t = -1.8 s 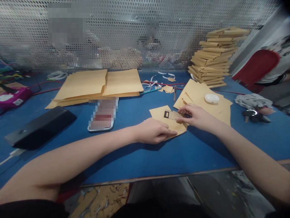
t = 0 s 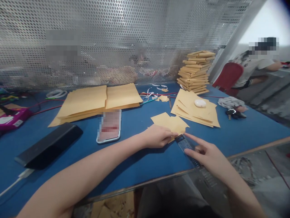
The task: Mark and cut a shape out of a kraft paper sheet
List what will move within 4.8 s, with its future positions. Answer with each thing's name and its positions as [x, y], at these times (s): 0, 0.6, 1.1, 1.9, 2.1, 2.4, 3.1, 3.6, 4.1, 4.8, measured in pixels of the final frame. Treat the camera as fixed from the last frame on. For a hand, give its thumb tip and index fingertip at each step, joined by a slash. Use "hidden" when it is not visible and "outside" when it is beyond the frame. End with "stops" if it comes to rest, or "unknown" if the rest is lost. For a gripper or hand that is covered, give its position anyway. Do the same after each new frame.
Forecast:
clear plastic ruler with black label: [195, 159] [192, 159] [190, 161] [193, 156] [194, 156] [199, 154] [205, 150] [205, 140] [203, 134] [203, 134]
left hand: [169, 138]/[177, 136] [169, 139]/[177, 139] [172, 139]/[177, 139] [168, 138]/[178, 137] [168, 138]/[177, 137] [168, 139]/[177, 137] [171, 142]/[179, 133] [169, 137]/[180, 129] [173, 146]/[181, 143] [172, 143]/[172, 143]
right hand: [185, 147]/[184, 134] [183, 149]/[182, 137] [180, 153]/[178, 139] [184, 148]/[183, 136] [185, 146]/[185, 135] [189, 144]/[189, 133] [196, 139]/[197, 130] [199, 127]/[201, 122] [185, 138]/[181, 137] [185, 141]/[182, 141]

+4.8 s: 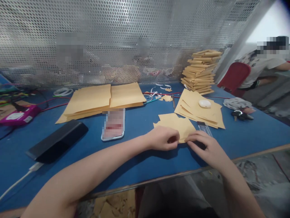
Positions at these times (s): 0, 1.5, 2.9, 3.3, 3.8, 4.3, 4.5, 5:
clear plastic ruler with black label: [208, 135] [208, 135] [211, 143] [212, 144] [207, 155] [203, 163] [203, 163] [198, 164]
left hand: [175, 143]/[175, 143] [173, 140]/[167, 141] [173, 140]/[181, 141] stops
right hand: [188, 141]/[186, 142] [187, 134]/[185, 136] [200, 128]/[210, 137] [200, 130]/[210, 137] [200, 142]/[199, 134] [194, 149]/[192, 140] [193, 148]/[191, 140] [190, 150]/[195, 152]

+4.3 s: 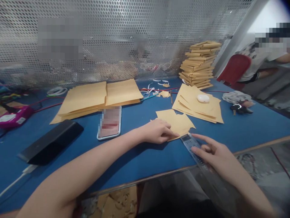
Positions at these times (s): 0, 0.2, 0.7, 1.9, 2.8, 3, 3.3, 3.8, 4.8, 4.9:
clear plastic ruler with black label: [201, 159] [200, 159] [196, 160] [189, 162] [187, 171] [187, 170] [190, 158] [198, 156] [197, 146] [199, 147]
left hand: [169, 137]/[179, 138] [168, 137]/[179, 137] [169, 136]/[179, 137] [169, 137]/[178, 138] [170, 136]/[176, 138] [170, 136]/[176, 138] [167, 136]/[174, 138] [169, 137]/[179, 137] [171, 139]/[178, 129] [171, 139]/[178, 130]
right hand: [192, 145]/[190, 136] [190, 145]/[189, 136] [188, 146]/[193, 148] [180, 148]/[185, 155] [175, 148]/[179, 155] [175, 149]/[179, 156] [183, 140]/[186, 145] [190, 143]/[189, 136] [184, 135]/[191, 140] [185, 135]/[193, 140]

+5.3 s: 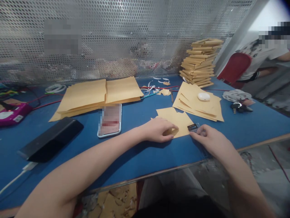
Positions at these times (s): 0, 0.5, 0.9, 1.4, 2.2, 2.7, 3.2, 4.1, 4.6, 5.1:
clear plastic ruler with black label: [204, 142] [207, 135] [201, 135] [201, 135] [201, 135] [201, 135] [201, 135] [201, 135] [205, 137] [204, 136]
left hand: [172, 137]/[177, 130] [175, 139]/[174, 131] [173, 139]/[169, 135] [174, 140]/[170, 139] [173, 137]/[169, 138] [174, 135]/[168, 138] [173, 136]/[168, 138] [172, 139]/[162, 136] stops
right hand: [190, 132]/[198, 137] [195, 124]/[198, 125] [185, 132]/[184, 126] [187, 134]/[185, 136] [184, 132]/[183, 136] [184, 131]/[185, 135] [184, 132]/[186, 135] [184, 132]/[186, 135] [195, 125]/[202, 127] [198, 131]/[207, 138]

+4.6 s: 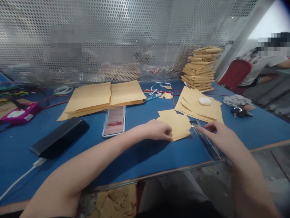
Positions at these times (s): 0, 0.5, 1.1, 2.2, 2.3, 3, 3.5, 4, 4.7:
clear plastic ruler with black label: [206, 139] [206, 139] [201, 139] [189, 138] [184, 140] [183, 135] [185, 130] [187, 126] [193, 125]
right hand: [196, 128]/[203, 130] [199, 134]/[208, 141] [194, 135]/[204, 138] [184, 132]/[184, 122] [178, 134]/[177, 124] [176, 129]/[175, 120] [179, 126]/[178, 116] [182, 123]/[180, 114] [187, 119]/[189, 110]

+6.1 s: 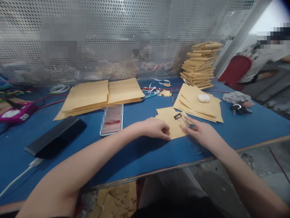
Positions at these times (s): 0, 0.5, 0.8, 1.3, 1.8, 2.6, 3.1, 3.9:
clear plastic ruler with black label: [189, 131] [198, 127] [203, 124] [201, 122] stops
left hand: [171, 140]/[162, 137] [171, 140]/[162, 136] [171, 140]/[163, 137] [173, 137]/[164, 136] [174, 132]/[168, 133] [172, 128]/[167, 129] [170, 135]/[174, 129] [167, 129]/[168, 126]
right hand: [183, 126]/[184, 117] [192, 122]/[195, 114] [197, 117]/[197, 112] [183, 135]/[187, 136] [183, 129]/[181, 128] [184, 129]/[181, 126] [185, 131]/[180, 127] [192, 126]/[185, 115]

